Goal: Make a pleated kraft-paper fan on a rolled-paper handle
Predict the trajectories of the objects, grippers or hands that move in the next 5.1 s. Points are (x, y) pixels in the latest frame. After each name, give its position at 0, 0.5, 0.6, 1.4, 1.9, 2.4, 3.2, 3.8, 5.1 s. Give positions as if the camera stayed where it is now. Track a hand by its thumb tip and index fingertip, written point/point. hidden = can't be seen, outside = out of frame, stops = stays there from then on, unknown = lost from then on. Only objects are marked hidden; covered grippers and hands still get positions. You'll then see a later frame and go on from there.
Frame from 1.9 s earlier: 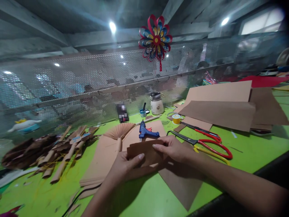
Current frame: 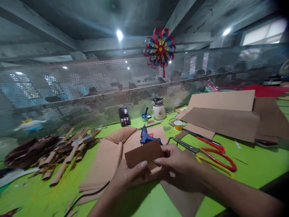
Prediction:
brown kraft paper piece: (144, 157) (158, 176) (163, 189) (145, 156) (144, 159) (145, 159) (145, 159) (145, 154) (145, 153)
left hand: (149, 161)/(148, 158) (157, 182)/(160, 170) (161, 191)/(165, 178) (149, 161)/(149, 156) (144, 157)/(142, 157) (142, 156)/(141, 156) (143, 156)/(142, 158) (147, 160)/(144, 169) (143, 154)/(147, 156)
right hand: (156, 164)/(151, 159) (161, 138)/(161, 149) (163, 135)/(162, 145) (155, 163)/(151, 160) (154, 165)/(151, 162) (154, 166)/(151, 164) (154, 166)/(152, 165) (153, 158)/(153, 159) (153, 161)/(162, 169)

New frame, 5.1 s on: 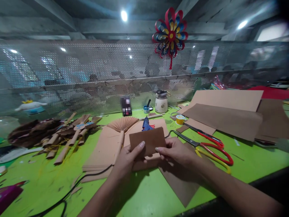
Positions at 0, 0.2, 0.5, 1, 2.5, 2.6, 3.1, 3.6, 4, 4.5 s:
brown kraft paper piece: (148, 142) (147, 142) (147, 142) (148, 147) (157, 177) (156, 178) (156, 179) (157, 179) (161, 180) (159, 178)
red and yellow scissors: (205, 149) (205, 149) (205, 149) (205, 149) (206, 151) (206, 150) (211, 150) (225, 148) stops
red and black utility knife: (207, 136) (207, 136) (207, 136) (207, 136) (207, 136) (207, 136) (207, 136) (207, 136) (207, 136) (211, 128)
left hand: (146, 143)/(149, 145) (145, 141)/(146, 141) (144, 141)/(143, 141) (144, 143)/(144, 142) (157, 160)/(152, 169) (157, 161)/(153, 169) (158, 163)/(156, 168) (158, 163)/(155, 169) (161, 162)/(156, 170) (160, 161)/(155, 170)
right hand: (156, 150)/(163, 158) (155, 150)/(163, 157) (156, 148)/(160, 153) (158, 143)/(155, 146) (205, 145)/(206, 147) (210, 150)/(206, 148) (209, 157)/(200, 139) (227, 152)/(213, 142) (210, 134)/(204, 128) (212, 133)/(205, 126)

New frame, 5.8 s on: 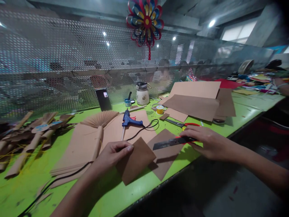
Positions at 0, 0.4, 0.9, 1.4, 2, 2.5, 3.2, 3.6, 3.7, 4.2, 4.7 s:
brown kraft paper piece: (137, 160) (136, 160) (139, 169) (145, 173) (148, 169) (149, 169) (147, 169) stops
red and black utility knife: (177, 142) (174, 142) (167, 159) (175, 172) (177, 174) (176, 172) (174, 173) (174, 175) (172, 175) (170, 175) (167, 177)
left hand: (134, 148)/(133, 155) (135, 148)/(134, 155) (137, 150)/(134, 158) (144, 158)/(142, 166) (148, 159)/(149, 157) (147, 160)/(153, 155) stops
right hand: (190, 142)/(180, 138) (187, 142)/(177, 139) (182, 153)/(168, 151) (193, 172)/(177, 167) (190, 172)/(175, 165) (185, 172)/(173, 166) (185, 173)/(174, 168) (187, 176)/(177, 172) (185, 175)/(174, 170) (183, 177)/(172, 171) (179, 179)/(169, 173)

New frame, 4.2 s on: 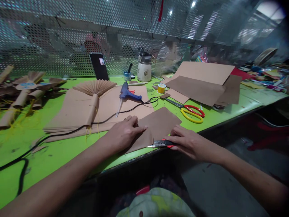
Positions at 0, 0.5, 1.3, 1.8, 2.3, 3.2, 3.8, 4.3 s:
red and black utility knife: (163, 143) (159, 145) (160, 144) (160, 147) (158, 149) (152, 154) (152, 154) (149, 154)
left hand: (140, 131)/(147, 128) (140, 132)/(147, 128) (141, 130)/(144, 130) stops
right hand: (173, 147)/(164, 142) (170, 148)/(161, 144) (167, 147)/(158, 142) (169, 150)/(160, 145) (167, 152)/(158, 148) (163, 158)/(153, 152) (163, 159)/(153, 153) (160, 158)/(152, 154)

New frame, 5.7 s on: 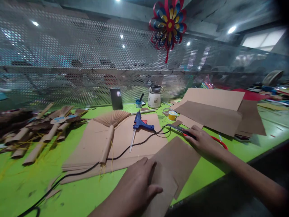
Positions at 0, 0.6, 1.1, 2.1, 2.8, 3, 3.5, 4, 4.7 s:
brown kraft paper piece: (160, 187) (155, 184) (146, 172) (147, 163) (148, 147) (148, 146) (146, 148) (153, 160) (148, 154)
small kraft paper offcut: hidden hidden hidden hidden (147, 143) (147, 141) (174, 110) (170, 114) (169, 123)
red and black utility knife: (183, 131) (180, 128) (195, 128) (202, 125) stops
left hand: (158, 190)/(157, 167) (151, 172)/(152, 160) (147, 156)/(144, 145) (147, 152)/(143, 139) (143, 142)/(145, 142) (140, 139)/(144, 141) (140, 142)/(143, 139) (151, 159)/(151, 149) (146, 148)/(149, 146)
right hand: (186, 136)/(183, 133) (184, 132)/(181, 130) (197, 131)/(193, 127) (158, 146)/(153, 145) (155, 133)/(159, 142) (157, 130)/(161, 139) (182, 108)/(184, 114) (177, 115)/(179, 109) (154, 140)/(156, 144)

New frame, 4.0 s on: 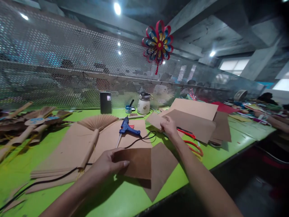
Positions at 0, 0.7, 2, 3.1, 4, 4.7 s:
brown kraft paper piece: (135, 163) (130, 158) (132, 164) (135, 167) (133, 178) (135, 179)
small kraft paper offcut: (156, 121) (153, 129) stops
left hand: (132, 162)/(134, 153) (129, 151)/(132, 150) (130, 153)/(128, 154) (129, 156)/(133, 151) (136, 157)/(134, 167) (136, 159)/(135, 171)
right hand: (162, 122)/(165, 116) (137, 144)/(139, 148) (136, 153)/(135, 150) (140, 153)/(138, 150) (139, 159)/(136, 159) (139, 159)/(137, 159)

